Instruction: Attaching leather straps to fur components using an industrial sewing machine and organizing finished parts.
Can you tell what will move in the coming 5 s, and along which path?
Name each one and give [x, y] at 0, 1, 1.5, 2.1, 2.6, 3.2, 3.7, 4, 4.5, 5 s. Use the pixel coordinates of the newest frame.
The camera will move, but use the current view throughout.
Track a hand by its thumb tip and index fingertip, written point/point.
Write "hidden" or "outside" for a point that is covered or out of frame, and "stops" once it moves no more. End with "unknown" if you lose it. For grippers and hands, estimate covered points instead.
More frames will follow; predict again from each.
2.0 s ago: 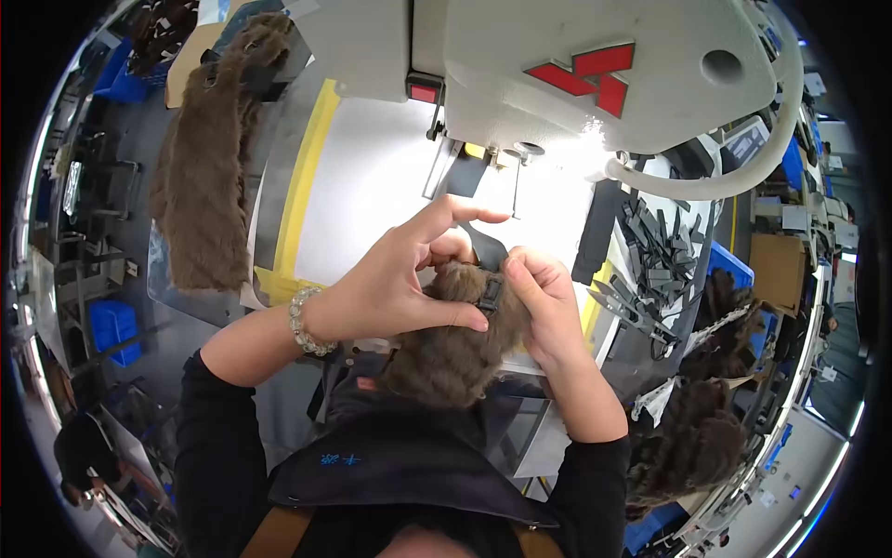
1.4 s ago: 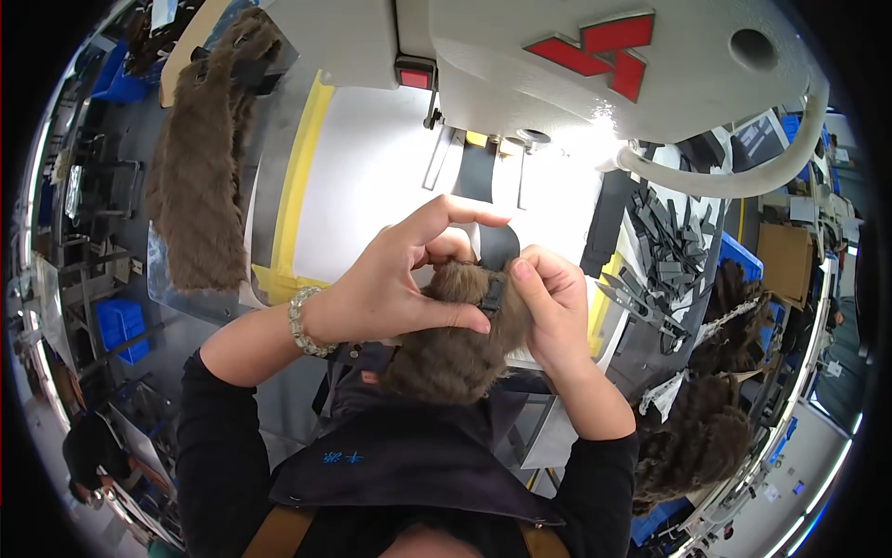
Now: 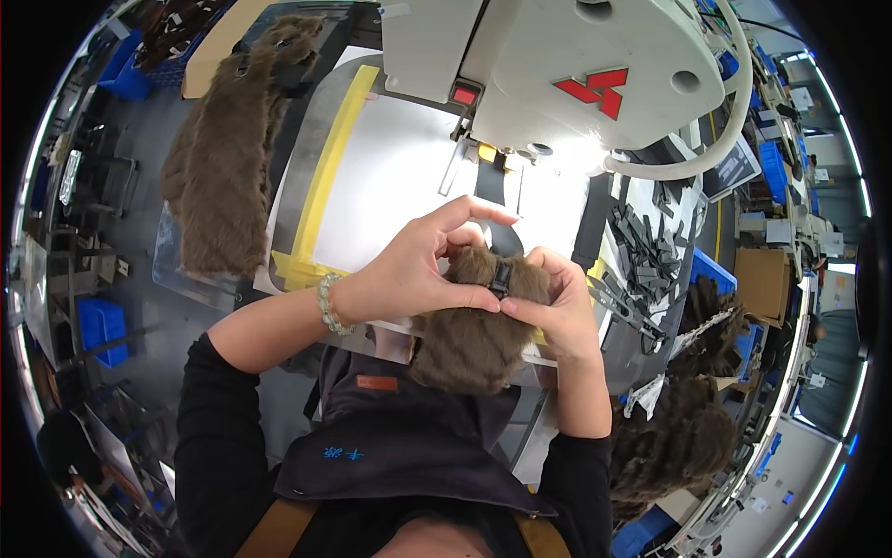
brown fur piece with black strap: [477, 328] [476, 353] [480, 378] [677, 447] [694, 435] stops
small black strap loop: hidden hidden hidden hidden hidden [613, 246] [594, 220] [593, 226] stops
left hand: [494, 304]/[511, 223] [475, 242]/[484, 180] [470, 215]/[474, 164] [465, 243]/[482, 207] [495, 266]/[504, 263] [579, 242]/[600, 230] [587, 234]/[603, 210] [587, 234]/[590, 213] [584, 252]/[593, 219] [587, 249]/[596, 219]
right hand: [498, 304]/[519, 287] [523, 320]/[522, 312] [501, 380]/[512, 364] [735, 464]/[736, 459] [747, 462]/[756, 454] [603, 255]/[611, 245] [594, 238]/[596, 230] [593, 242]/[593, 232] stops

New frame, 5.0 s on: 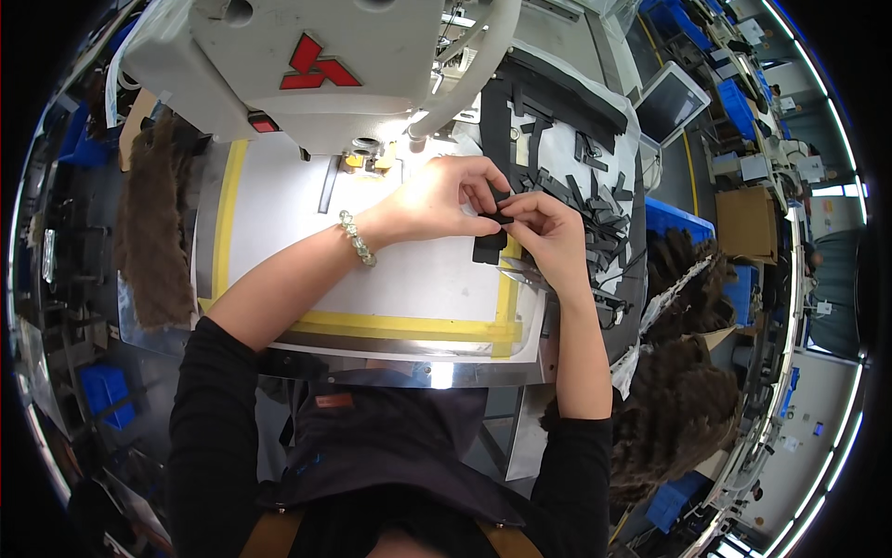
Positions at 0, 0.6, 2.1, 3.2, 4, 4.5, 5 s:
right hand: [509, 224]/[506, 212] [513, 221]/[511, 206] [505, 219]/[507, 209] [506, 222]/[505, 213] [507, 223]/[507, 213] [533, 205]/[536, 183] [507, 223]/[527, 167]

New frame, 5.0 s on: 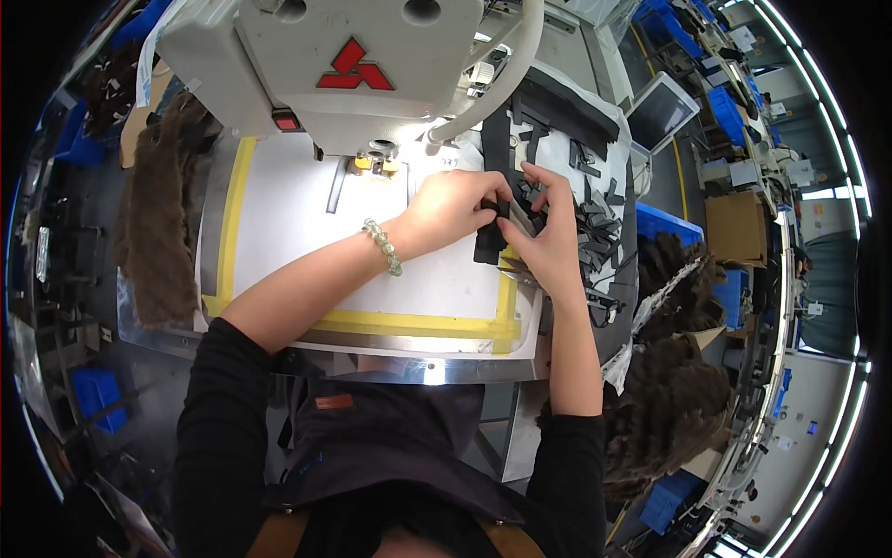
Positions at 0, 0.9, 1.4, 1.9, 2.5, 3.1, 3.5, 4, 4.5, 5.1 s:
small black strap loop: [499, 209] hidden hidden hidden hidden hidden [383, 166] stops
long black leather strap: [496, 153] [505, 175] [489, 182] [435, 184] [415, 210] [400, 195] [378, 173] stops
left hand: [494, 214]/[494, 201] [496, 230]/[506, 228] [446, 253]/[457, 248] [391, 253]/[397, 250] [393, 277]/[399, 273] [384, 264]/[390, 257] [374, 220]/[384, 199] [392, 253]/[397, 205] stops
right hand: [505, 225]/[525, 172] [528, 149]/[494, 141] [539, 131]/[550, 101] [423, 242]/[411, 217] [456, 209]/[425, 184] [430, 220]/[411, 199] [424, 223]/[404, 206] [430, 221]/[411, 205] stops

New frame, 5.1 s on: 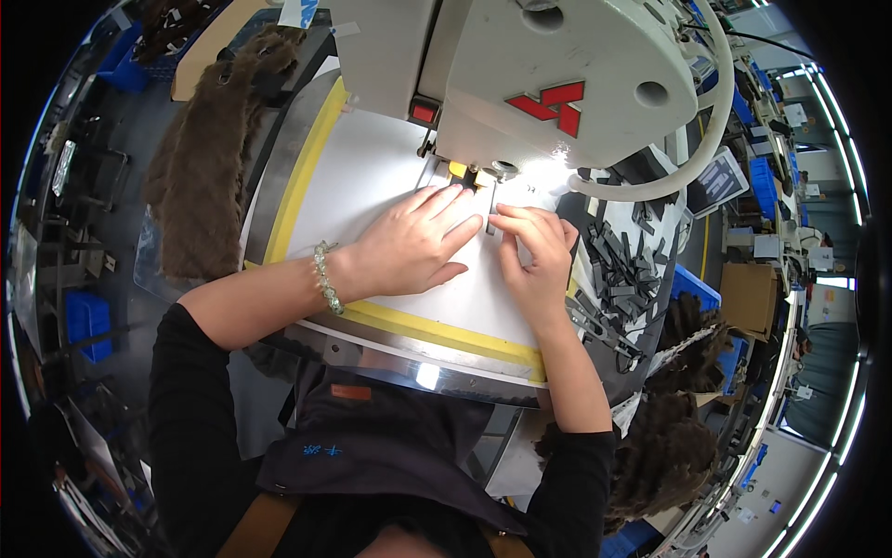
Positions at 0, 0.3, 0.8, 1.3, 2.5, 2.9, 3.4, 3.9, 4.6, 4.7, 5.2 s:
bundle of brown fur pieces: [691, 339] [691, 339] [691, 339] [691, 339] [686, 358] [694, 353] [677, 342] [671, 334] [686, 330] [683, 328] [688, 342]
left hand: [461, 267]/[478, 214] [462, 267]/[475, 219] [461, 267]/[478, 221] [438, 289]/[453, 285] [463, 306]/[482, 305] [468, 294]/[483, 296] [463, 286]/[485, 288] [469, 293]/[494, 286] [339, 263]/[346, 215] [332, 272]/[337, 222] [308, 295]/[319, 251]
right hand: [506, 237]/[497, 222] [505, 239]/[496, 223] [538, 240]/[531, 224] [679, 305]/[678, 298] [671, 330]/[671, 330] [728, 349]/[734, 350] [719, 353]/[722, 356] [700, 333]/[716, 333] [691, 356]/[702, 344] [688, 357]/[701, 341] [690, 411]/[710, 402]

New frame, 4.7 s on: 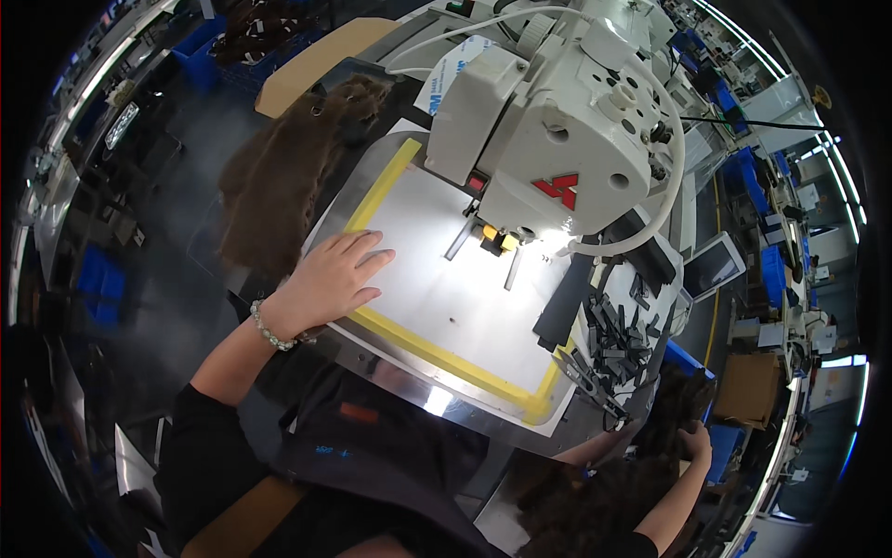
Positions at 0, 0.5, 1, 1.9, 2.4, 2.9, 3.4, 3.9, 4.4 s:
bundle of brown fur pieces: [676, 407] [679, 419] [679, 419] [679, 419] [679, 419] [679, 419] [645, 420] [645, 429] [641, 427]
left hand: [374, 295]/[389, 255] [349, 309]/[368, 275] [342, 334]/[365, 297] [580, 419]/[611, 413] [606, 472]/[618, 468] [635, 472]/[661, 453] [605, 525]/[638, 522] [609, 523]/[641, 523] [612, 521]/[645, 522]
right hand: [678, 434]/[693, 421] [675, 481]/[696, 473] [658, 482]/[681, 480] [648, 486]/[658, 473] [641, 516]/[646, 510] [653, 518]/[665, 502] [662, 421]/[666, 426] [669, 429]/[663, 430] [661, 427]/[660, 435]

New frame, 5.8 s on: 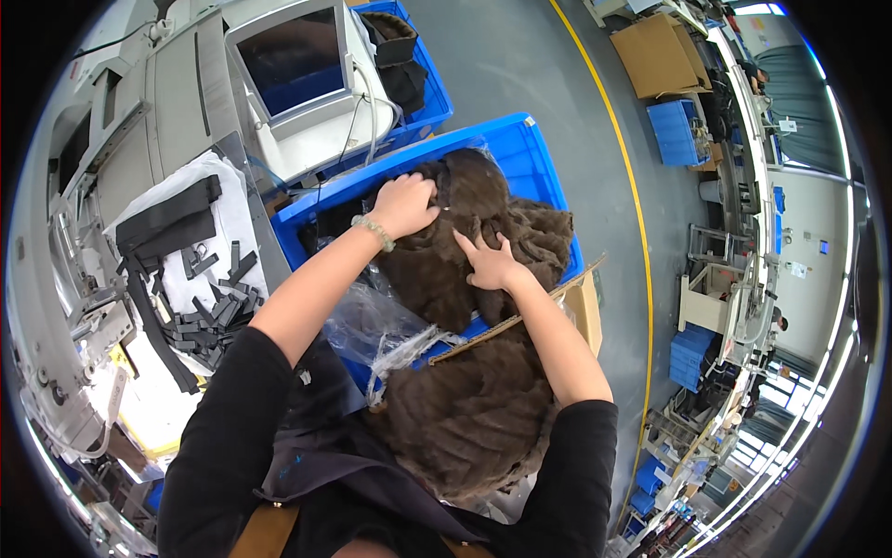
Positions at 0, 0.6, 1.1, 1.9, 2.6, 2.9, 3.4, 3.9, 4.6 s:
bundle of brown fur pieces: [467, 237] [474, 243] [469, 240] [350, 178] [459, 220] stops
left hand: [438, 217]/[427, 196] [480, 259]/[462, 220] [483, 248]/[485, 227] [254, 178]/[259, 145] [448, 196]/[455, 175] [475, 243]/[497, 203] [501, 238]/[527, 206] [501, 256]/[527, 240] [517, 246]/[524, 248]
right hand: [471, 280]/[455, 229] [542, 175]/[544, 163] [559, 273]/[566, 256] [550, 270]/[551, 270] [547, 267]/[549, 265] [545, 268]/[549, 260] [543, 255]/[545, 249] [547, 251]/[548, 247] [554, 269]/[554, 268]

